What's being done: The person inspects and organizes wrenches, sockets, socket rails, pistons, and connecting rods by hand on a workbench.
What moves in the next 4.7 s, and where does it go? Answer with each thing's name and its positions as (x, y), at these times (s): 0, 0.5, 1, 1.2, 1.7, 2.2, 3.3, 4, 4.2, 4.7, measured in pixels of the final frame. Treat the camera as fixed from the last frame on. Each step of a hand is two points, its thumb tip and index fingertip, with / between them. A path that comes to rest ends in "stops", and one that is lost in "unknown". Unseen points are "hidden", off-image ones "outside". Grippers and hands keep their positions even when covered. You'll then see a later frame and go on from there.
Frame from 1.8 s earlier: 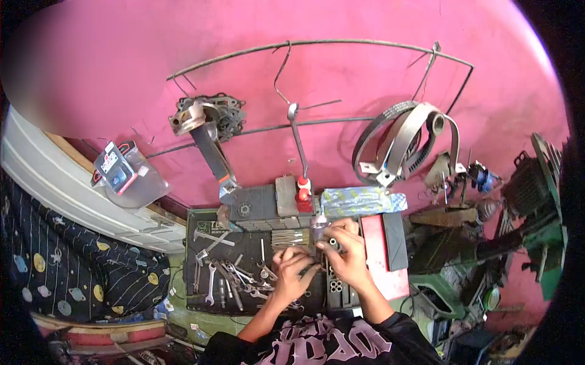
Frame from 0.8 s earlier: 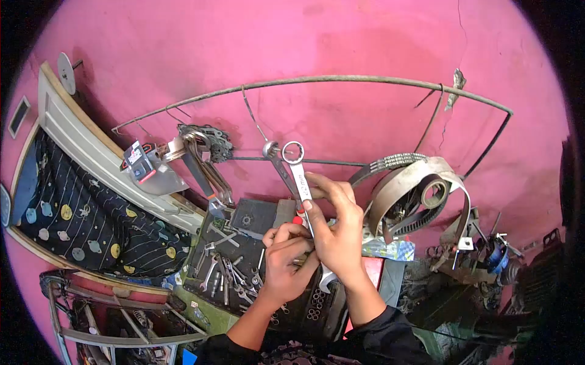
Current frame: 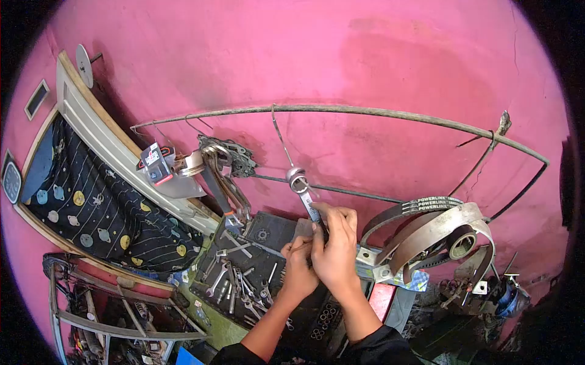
long shiny combination wrench: hidden hidden hidden hidden (274, 304) (274, 304) (274, 304) (270, 306) (267, 305) (261, 299)
left hand: (324, 257)/(323, 245) (329, 256)/(321, 235) (304, 284)/(298, 259) (278, 312)/(274, 298) (258, 343)/(259, 329) (219, 319)/(218, 309) (257, 289)/(263, 280) (257, 288)/(261, 280) (254, 288)/(257, 284) (244, 288)/(245, 284)
right hand: (320, 228)/(317, 205) (324, 229)/(323, 208) (316, 300)/(313, 286) (324, 331)/(322, 322) (326, 340)/(329, 330) (270, 352)/(277, 342) (281, 328)/(291, 329) (286, 326)/(291, 327) (286, 326)/(291, 327) (292, 315)/(296, 316)

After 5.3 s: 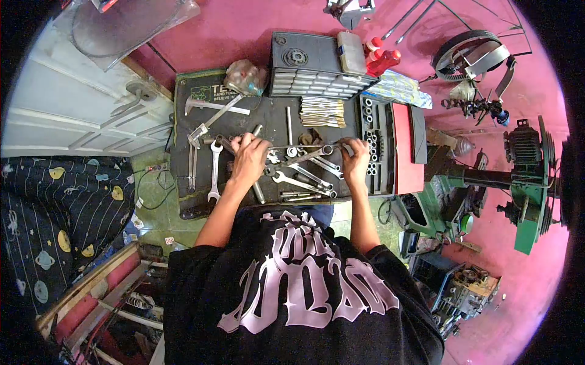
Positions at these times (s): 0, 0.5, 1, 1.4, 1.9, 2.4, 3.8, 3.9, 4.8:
long shiny combination wrench: (302, 146) (297, 151) (275, 163) (277, 162) (277, 162) (277, 162) (276, 156) stops
long dull steel combination wrench: (304, 157) (304, 157) (304, 157) (304, 157) (314, 177) (313, 178) (276, 159) stops
left hand: (267, 151)/(268, 146) (261, 157)/(264, 148) (241, 169)/(242, 155) (272, 178)/(274, 171) (287, 184)/(289, 179) (286, 183)/(287, 179) (249, 163)/(248, 148) (249, 163)/(246, 149) (245, 163)/(243, 146)
right hand: (343, 149)/(343, 142) (338, 159)/(338, 150) (317, 171)/(313, 163) (338, 189)/(341, 185) (329, 195)/(339, 188) (328, 198)/(338, 189) (310, 161)/(313, 153) stops

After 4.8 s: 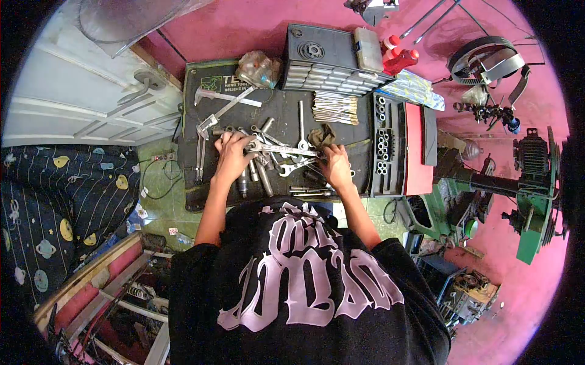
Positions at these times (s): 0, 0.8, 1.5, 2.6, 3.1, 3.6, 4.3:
long dull steel combination wrench: (286, 152) (284, 152) (285, 152) (282, 150) (281, 153) (279, 162) (281, 165)
dirty brown rag: (322, 136) (322, 136) (322, 136) (335, 135) (306, 145) (276, 163) (277, 166)
left hand: (255, 156)/(253, 139) (252, 156)/(250, 141) (253, 155)/(251, 141) (253, 154)/(249, 140) (253, 158)/(248, 144) (256, 170)/(250, 157) (259, 175)/(253, 162)
right hand: (319, 160)/(323, 149) (317, 159)/(320, 146) (318, 157)/(320, 145) (340, 146)/(344, 132) (309, 156)/(308, 140) (288, 167)/(282, 157) (290, 170)/(286, 160)

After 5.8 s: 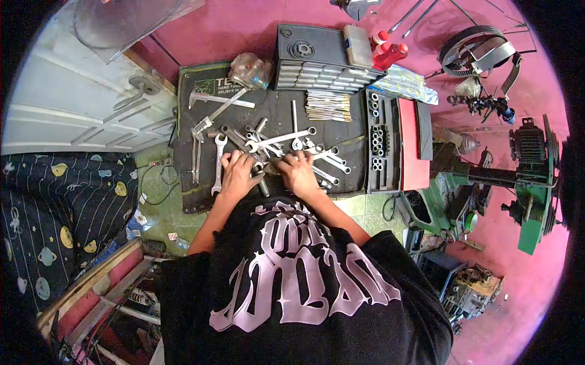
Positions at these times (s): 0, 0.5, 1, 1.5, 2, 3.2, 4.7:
long dull steel combination wrench: (280, 162) (282, 157) (281, 156) (277, 161) (285, 156) (308, 142) (480, 73)
dirty brown rag: (274, 167) (305, 153) (284, 163) (279, 164) (312, 144) (331, 136) hidden
left hand: (260, 176)/(253, 162) (259, 166)/(257, 159) (256, 165)/(258, 160) (259, 164)/(259, 160) (258, 165)/(260, 159) (291, 159)/(289, 153) (474, 117)/(473, 109)
right hand: (284, 172)/(276, 163) (313, 158)/(311, 148) (296, 165)/(289, 155) (285, 167)/(281, 157) (321, 149)/(320, 139) (298, 152)/(306, 152) (486, 88)/(488, 76)

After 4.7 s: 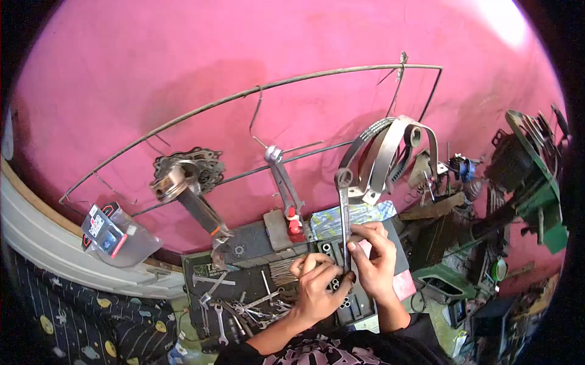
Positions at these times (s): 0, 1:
long dull steel combination wrench: (346, 228) (309, 193)
left hand: (349, 278)/(341, 275) (349, 236)/(343, 229)
right hand: (350, 246)/(351, 229) (335, 203)/(327, 187)

